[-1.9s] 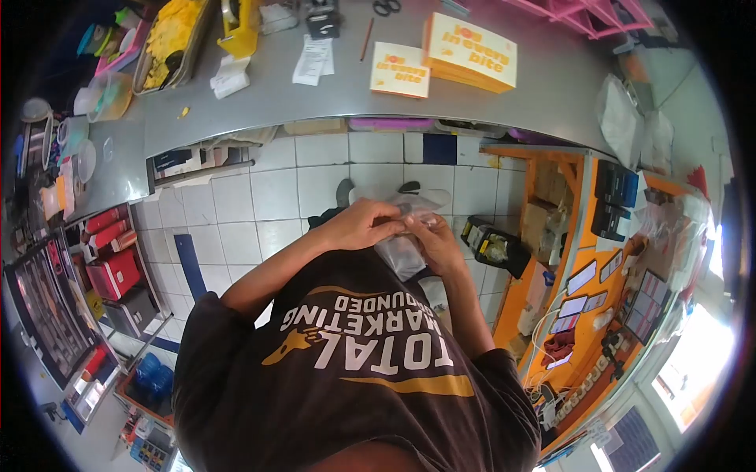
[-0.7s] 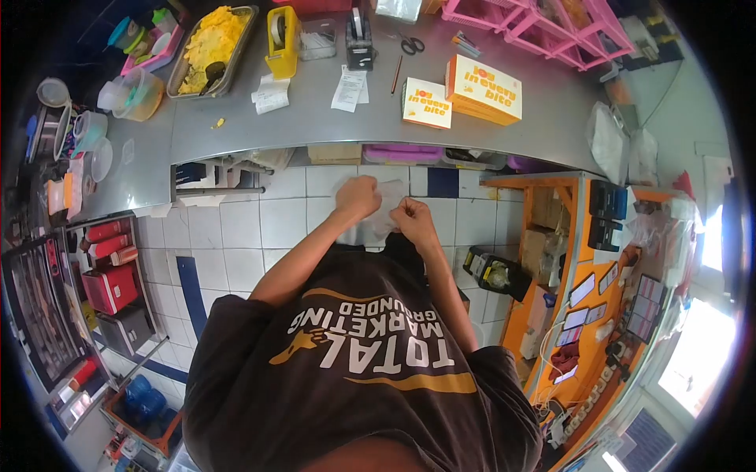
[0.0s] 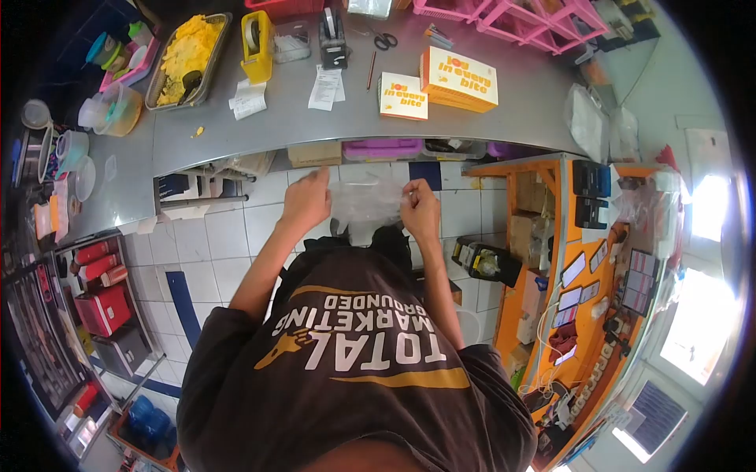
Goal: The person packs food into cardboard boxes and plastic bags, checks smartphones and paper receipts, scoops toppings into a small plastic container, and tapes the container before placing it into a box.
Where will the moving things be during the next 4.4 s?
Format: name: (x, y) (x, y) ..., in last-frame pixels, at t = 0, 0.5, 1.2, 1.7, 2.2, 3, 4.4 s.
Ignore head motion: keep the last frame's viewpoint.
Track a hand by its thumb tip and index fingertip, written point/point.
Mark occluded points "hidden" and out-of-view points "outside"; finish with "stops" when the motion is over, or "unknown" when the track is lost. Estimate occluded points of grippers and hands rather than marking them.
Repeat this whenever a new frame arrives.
clear plastic carrier bag: (366, 205) (361, 223) (355, 178) (429, 187) (528, 198) (600, 110) (539, 99)
large white and yellow food box: (461, 77) (461, 77) (461, 77) (461, 77) (461, 77) (572, 151) (517, 108)
left hand: (326, 192)/(327, 179) (356, 244)/(362, 215) (275, 170)/(278, 162) (341, 168)/(342, 165) (515, 177)/(517, 138) (606, 144)/(582, 117) (541, 120)/(524, 92)
right hand: (407, 197)/(407, 190) (391, 217)/(385, 209) (435, 195)/(459, 170) (507, 188)/(512, 193) (576, 187)/(570, 185) (609, 96)/(609, 111) (565, 90)/(566, 86)

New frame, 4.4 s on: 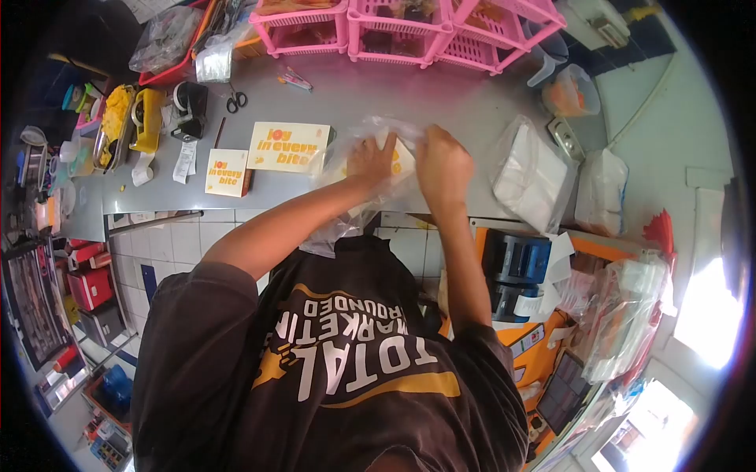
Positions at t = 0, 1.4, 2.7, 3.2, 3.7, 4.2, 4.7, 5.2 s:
clear plastic carrier bag: (360, 165) (355, 235) (395, 132) (378, 152) (359, 164) (292, 155) stops
large white and yellow food box: (384, 163) hidden hidden hidden hidden (288, 157) stops
large white and yellow food box with green side: (289, 147) (424, 94) (311, 166) stops
small white and orange food box: (227, 172) (227, 172) (387, 194) (369, 183) stops
thin clear plastic gloves: hidden hidden hidden hidden hidden (202, 38) (206, 21) (248, 49)
left hand: (401, 183)/(388, 143) (435, 129)/(386, 38) (382, 203)/(381, 141) (353, 204)/(333, 165) (212, 168)/(211, 164) (213, 35)/(206, 30) (229, 36)/(227, 35) (220, 47)/(218, 40)
right hand: (423, 141)/(429, 132) (464, 93)/(443, 97) (449, 106)/(426, 105) (436, 92)/(426, 107) (366, 117)/(382, 114) (205, 27)/(210, 24) outside (236, 35)/(239, 34)

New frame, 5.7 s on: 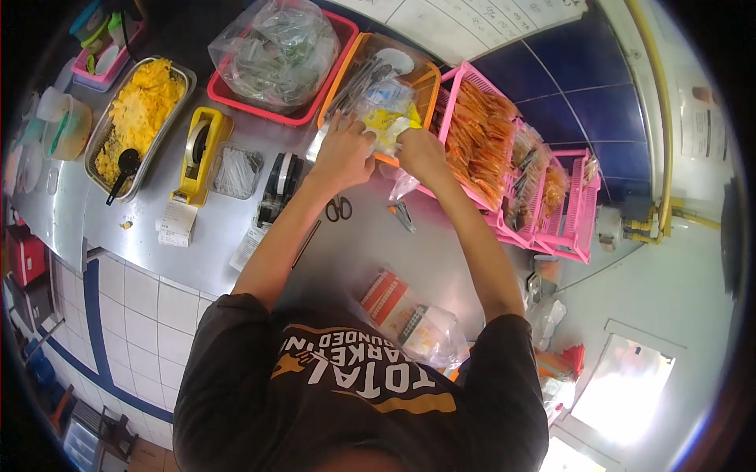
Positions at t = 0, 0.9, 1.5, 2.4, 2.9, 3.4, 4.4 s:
clear plastic carrier bag: (419, 321) (419, 321) (425, 327) (432, 336) (459, 326) (462, 347) (463, 351)
thin clear plastic gloves: (404, 182) (462, 187) (511, 355) hidden hidden hidden hidden
left hand: (368, 156)/(370, 139) (405, 146)/(406, 116) (473, 367)/(495, 365) (448, 360)/(452, 353) (466, 371)/(469, 363) (461, 360)/(473, 354) (464, 375)/(476, 370)
right hand: (402, 150)/(404, 148) (520, 156)/(508, 141) (468, 357)/(488, 347) (506, 385)/(509, 382) (505, 381)/(508, 377) (508, 381)/(513, 377) (499, 386)/(510, 379)

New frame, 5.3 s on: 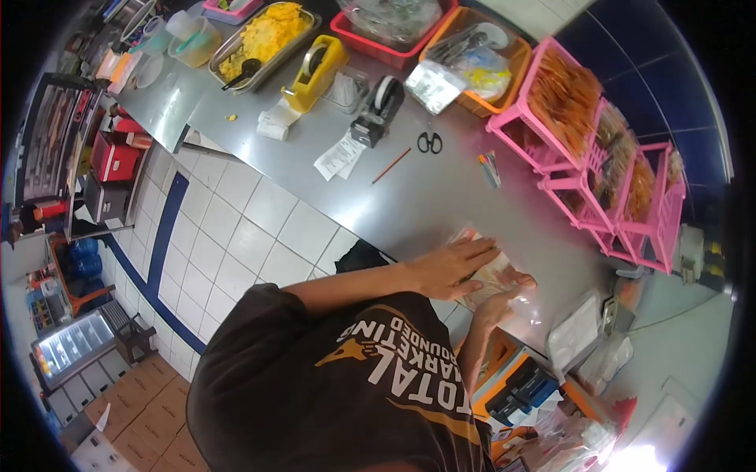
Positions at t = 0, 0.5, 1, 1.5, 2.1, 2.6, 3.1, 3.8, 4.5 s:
clear plastic carrier bag: (496, 281) (491, 277) (481, 275) (480, 232) (444, 222) (448, 230) (453, 236) (462, 243) (462, 241)
large white and yellow food box: hidden (450, 299) (469, 272) (443, 241) (416, 230) stops
large white and yellow food box with green side: hidden (481, 298) (491, 279) (481, 249) (429, 235) stops
small white and orange food box: (490, 274) (530, 311) (553, 318) (522, 265) (457, 238) stops
thin white tie: hidden hidden hidden hidden hidden (424, 133) (458, 185) hidden hidden
left hand: (474, 286)/(497, 253) (465, 234)/(482, 265) (449, 221)/(495, 236) (384, 140)/(382, 118) (333, 86)/(332, 88) (411, 147)/(412, 151) (446, 194)/(454, 185) (444, 215)/(446, 205) (453, 236)/(444, 235)
right hand: (523, 280)/(512, 280) (598, 320)/(564, 333) (646, 284)/(615, 319) (575, 251)/(544, 266) (463, 223)/(460, 234) (450, 216)/(455, 211) (442, 226)/(449, 211) (467, 231)/(478, 227) (456, 255)/(461, 255)

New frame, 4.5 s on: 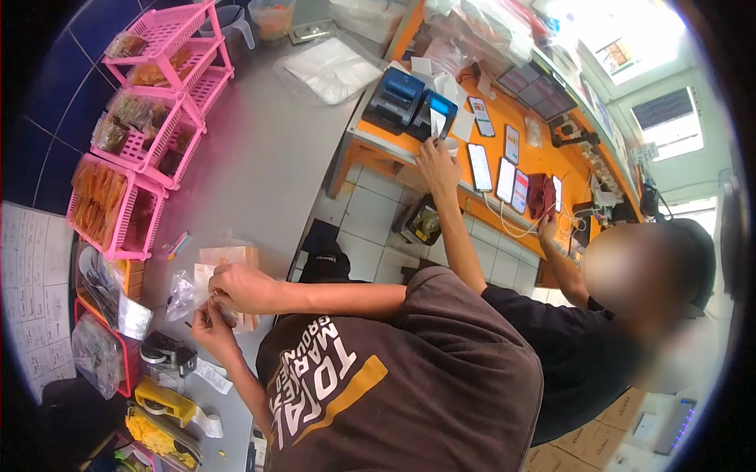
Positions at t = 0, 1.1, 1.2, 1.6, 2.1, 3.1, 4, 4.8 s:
clear plastic carrier bag: (219, 283) (205, 276) (204, 276) (205, 279) (208, 283) (222, 296) stops
curled white paper receipt: (209, 422) (209, 422) (209, 422) (209, 422) (209, 422) (207, 421) (226, 418) (199, 421)
left hand: (212, 299)/(217, 304) (215, 302)/(213, 301) (215, 302)/(213, 301) (215, 303)/(213, 304) (213, 308)/(210, 311) (213, 439)/(209, 441) (231, 435)/(233, 432) (193, 424)/(190, 420)
right hand: (220, 299)/(221, 291) (218, 287)/(214, 288) (218, 287)/(214, 287) (220, 289)/(217, 288) (227, 313)/(221, 313) (211, 423)/(204, 416) (224, 423)/(227, 416) (177, 420)/(178, 411)

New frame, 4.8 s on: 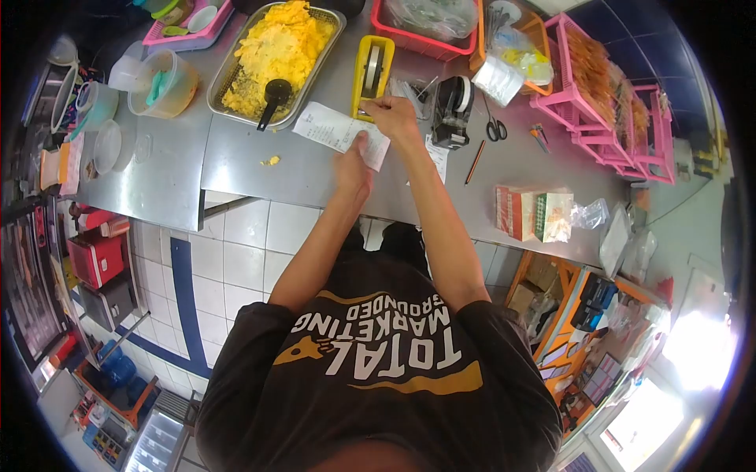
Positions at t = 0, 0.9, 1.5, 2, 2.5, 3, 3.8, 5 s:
clear plastic carrier bag: (545, 215) (545, 215) (545, 215) (545, 215) (545, 215) (545, 215) (534, 207) (491, 297)
curled white paper receipt: (340, 132) (346, 139) (350, 139) (341, 172) (362, 205) (608, 262) (572, 208) (533, 314)
left hand: (362, 132)/(358, 125) (342, 129)/(370, 123) (356, 139)/(357, 130) (356, 172)/(355, 162) (379, 221)/(376, 225) (582, 297)/(597, 283) (545, 234)/(537, 229) (206, 393)/(199, 395)
right hand: (362, 104)/(368, 106) (357, 197)/(356, 203) (376, 185)/(377, 191) (362, 120)/(362, 122) (422, 143)/(425, 136) (617, 253)/(614, 250) (550, 183)/(539, 169) (140, 296)/(145, 288)

